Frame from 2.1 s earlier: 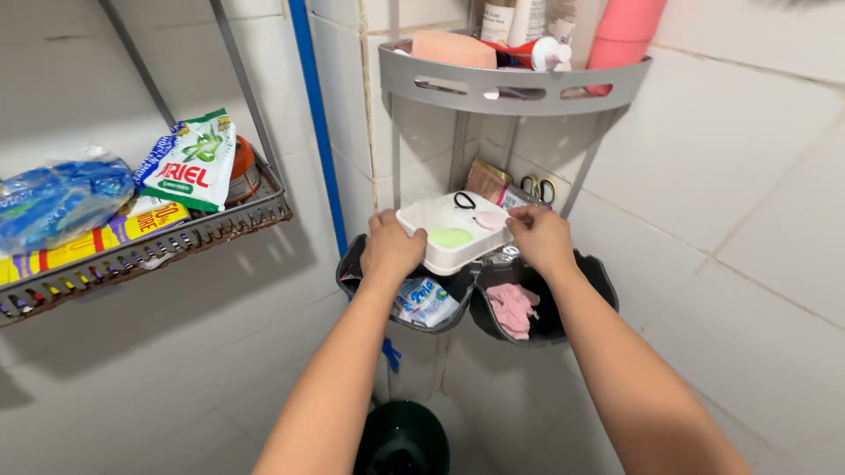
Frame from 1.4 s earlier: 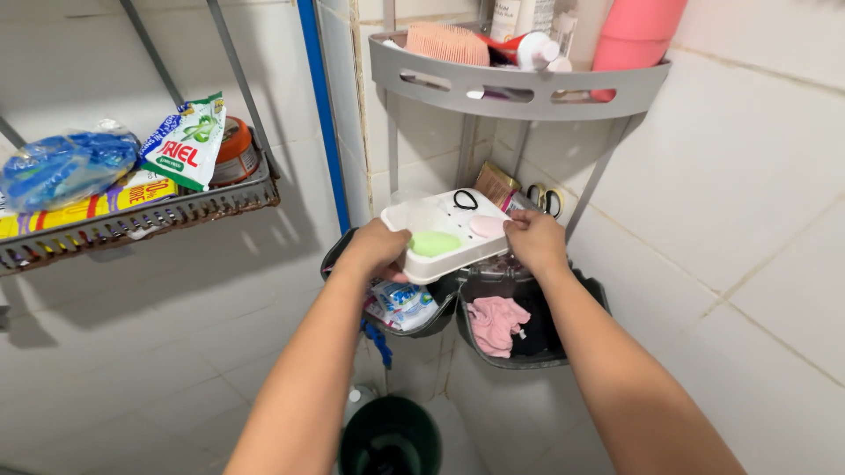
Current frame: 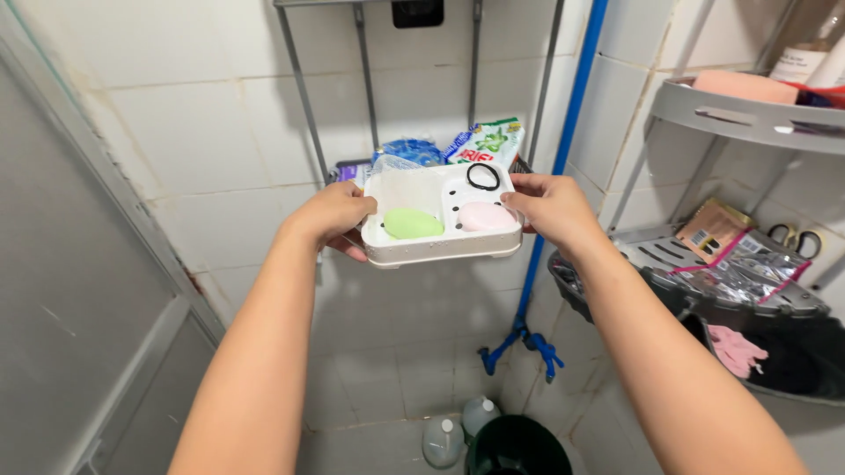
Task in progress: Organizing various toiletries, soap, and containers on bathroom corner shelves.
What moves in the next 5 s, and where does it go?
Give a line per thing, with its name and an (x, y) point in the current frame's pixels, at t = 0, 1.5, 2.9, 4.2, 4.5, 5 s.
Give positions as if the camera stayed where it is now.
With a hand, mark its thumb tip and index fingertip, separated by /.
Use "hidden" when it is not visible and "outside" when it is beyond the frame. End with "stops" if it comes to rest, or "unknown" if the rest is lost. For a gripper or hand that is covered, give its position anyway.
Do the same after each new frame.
white soap dish with soaps: (440, 214) (422, 172) (371, 198) stops
Dove sachet strip marked 20: (750, 268) (750, 268) hidden (691, 266) (699, 269) (688, 264)
left hand: (373, 210)/(378, 213) (401, 168)/(345, 145) (589, 251)/(582, 211) (645, 285)/(625, 266) (648, 285)/(623, 267) (637, 259)/(630, 253)
right hand: (504, 196)/(504, 183) (455, 186)/(477, 154) (666, 238)/(673, 216) (712, 268)/(727, 264) (715, 267)/(724, 275) (659, 294)/(671, 261)

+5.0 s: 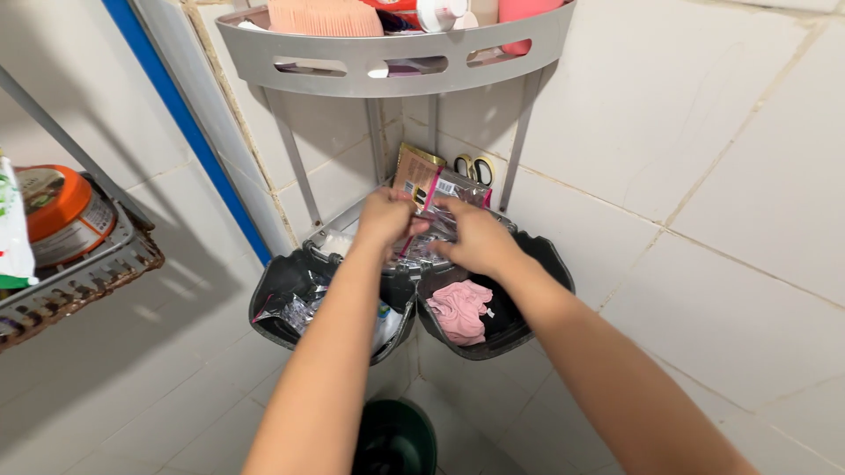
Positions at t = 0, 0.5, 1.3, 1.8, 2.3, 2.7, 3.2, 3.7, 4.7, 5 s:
Dove sachet strip marked 20: (446, 208) (465, 180) (423, 215) (415, 227) (409, 218) (405, 225) (401, 205) (395, 213) (225, 191) (170, 132)
left hand: (414, 205)/(410, 197) (402, 178)/(425, 200) (385, 197)/(403, 194) (384, 205)/(401, 207) (372, 187)/(403, 200) (380, 201)/(403, 201) (343, 158)/(408, 184) (383, 194)/(389, 179) (196, 191)/(181, 176) (151, 152)/(105, 96)
right hand: (431, 248)/(440, 202) (474, 190)/(468, 179) (509, 231)/(511, 198) (485, 217)/(477, 201) (471, 187)/(491, 160) (444, 202)/(453, 179) (417, 208)/(428, 184) (417, 223)/(422, 194) (263, 190)/(265, 180) (213, 135)/(220, 131)

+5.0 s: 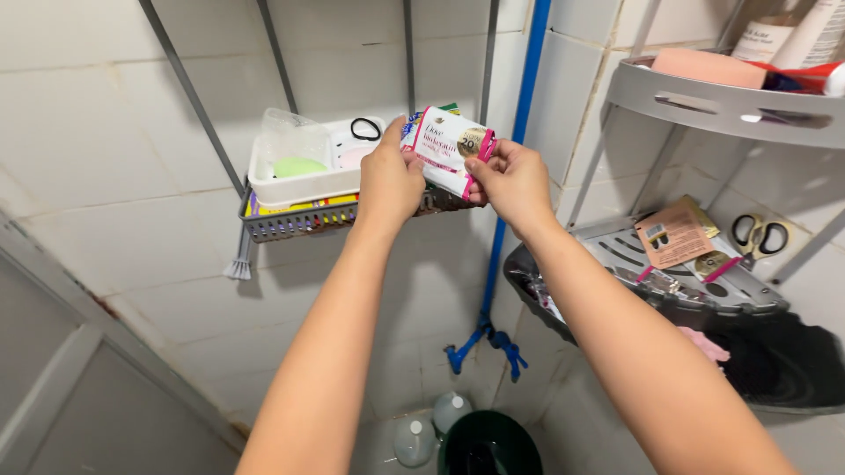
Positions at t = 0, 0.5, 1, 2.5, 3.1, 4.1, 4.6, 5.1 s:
Dove sachet strip marked 20: (449, 150) (407, 124) (390, 127) (455, 168) stops
crumpled silver foil wrapper: (693, 290) (693, 290) (693, 290) hidden (563, 271) (590, 257) (544, 255) (540, 295)
small silver sachet with pink edge: (660, 281) (660, 281) (660, 281) (596, 280) (603, 275) (622, 227) (616, 238) (596, 244)
left hand: (416, 162)/(401, 118) (406, 168)/(397, 135) (418, 171)/(414, 133) (558, 280)/(560, 274) (553, 263)/(555, 251) (594, 248)/(581, 236) (543, 251)/(549, 240) (542, 266)/(546, 247)
right hand: (469, 159)/(470, 157) (425, 152)/(439, 122) (469, 150)/(482, 128) (604, 301)/(610, 275) (608, 287)/(617, 269) (619, 234)/(617, 231) (627, 238)/(617, 240) (605, 246)/(602, 244)

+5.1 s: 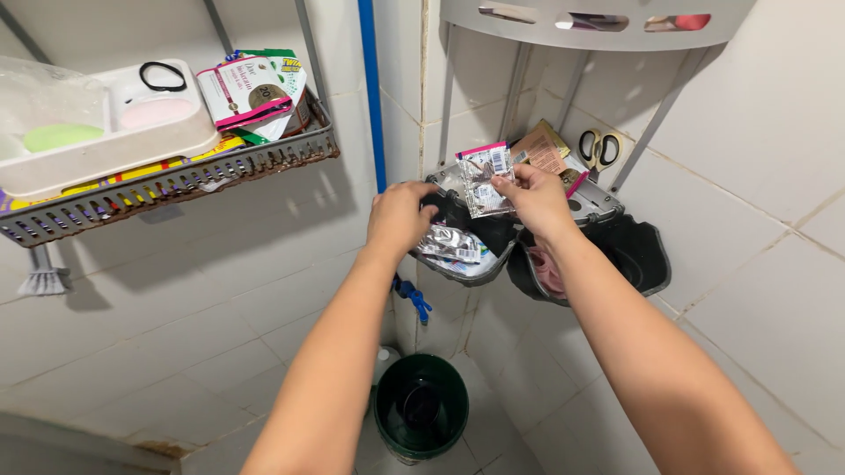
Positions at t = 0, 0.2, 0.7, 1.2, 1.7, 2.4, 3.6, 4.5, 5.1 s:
small silver sachet with pink edge: (486, 179) (469, 177) (382, 122) (297, 112) (295, 98) (256, 124) stops
peach and gold sachet: (539, 150) (539, 150) (539, 150) (539, 150) (539, 150) (463, 141) (488, 133) (461, 137) (478, 133)
gold Pantene sachet: (556, 139) (556, 139) (556, 139) (556, 139) (556, 139) (556, 139) (556, 139) (500, 146) (488, 132)
left hand: (433, 210)/(435, 189) (414, 186)/(419, 175) (319, 154)/(329, 135) (266, 130)/(272, 112) (275, 106)/(278, 96) (430, 176)/(442, 167) (467, 161)/(469, 149) (460, 175)/(462, 157) (490, 193)/(477, 153)
right hand: (494, 180)/(492, 179) (476, 179)/(475, 175) (387, 111)/(383, 103) (307, 111)/(304, 103) (321, 95)/(322, 87) (489, 177)/(490, 172) (504, 154)/(497, 151) (510, 168)/(520, 169) (492, 143)/(497, 149)

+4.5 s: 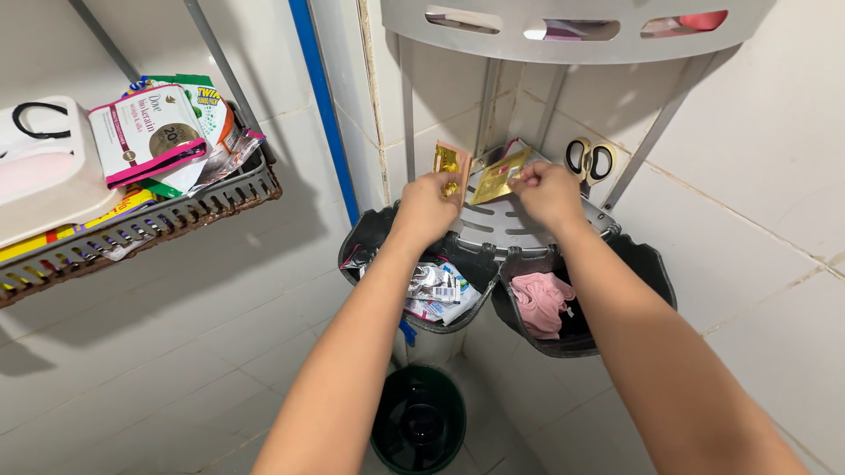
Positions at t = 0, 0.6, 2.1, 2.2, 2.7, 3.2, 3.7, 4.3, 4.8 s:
peach and gold sachet: (452, 172) (472, 168) (316, 102) (278, 105) (279, 119) (242, 155) hidden hidden hidden
gold Pantene sachet: (499, 177) (483, 182) (158, 143) (108, 126) (67, 122) (65, 111) (110, 99) (156, 166) hidden
left hand: (455, 198)/(457, 176) (489, 220)/(474, 174) (160, 115)/(189, 119) (111, 105)/(139, 102) (102, 114)/(117, 91) (110, 106)/(121, 83) (174, 91)/(185, 72) (226, 160)/(201, 78) (220, 153)/(220, 143)
right hand: (512, 183)/(524, 183) (491, 163)/(497, 168) (349, 112)/(344, 104) (335, 97)/(315, 75) (334, 96)/(289, 95) (287, 152)/(250, 147) (251, 104)/(244, 63) (306, 132)/(262, 129) (266, 143)/(231, 132)

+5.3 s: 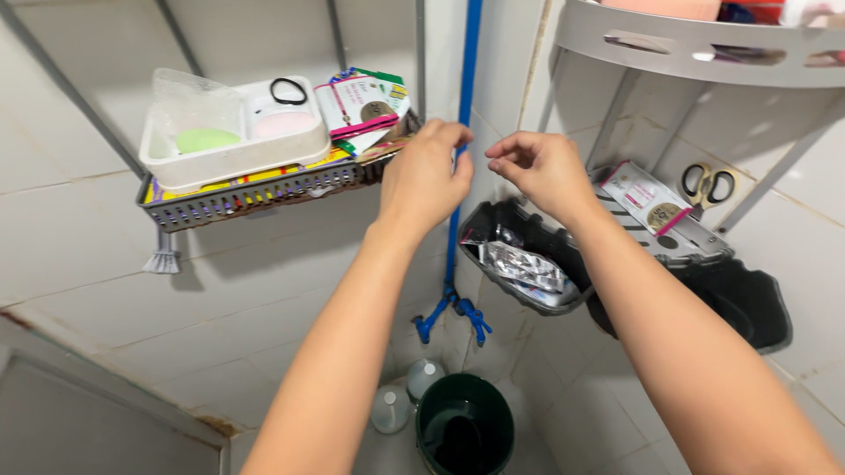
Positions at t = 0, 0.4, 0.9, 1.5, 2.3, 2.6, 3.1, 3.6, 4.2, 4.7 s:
Dove sachet strip marked 50: (647, 198) (647, 198) (687, 178) (679, 197) (762, 208) (791, 247) outside (783, 286) (657, 246) (562, 189)
left hand: (465, 156)/(467, 140) (545, 218)/(548, 204) (597, 217)/(598, 203) (612, 234)/(608, 222) (647, 207)/(630, 202) (633, 233)/(627, 221) (654, 230)/(663, 224) (615, 237)/(595, 217) (554, 211)/(546, 198) (497, 176)/(474, 144)
right hand: (494, 165)/(492, 157) (609, 203)/(605, 193) (654, 210)/(648, 198) (625, 223)/(639, 210) (662, 208)/(659, 212) (677, 218)/(681, 221) (703, 238)/(685, 227) (675, 229)/(664, 225) (597, 211)/(581, 207) (530, 195)/(527, 152)

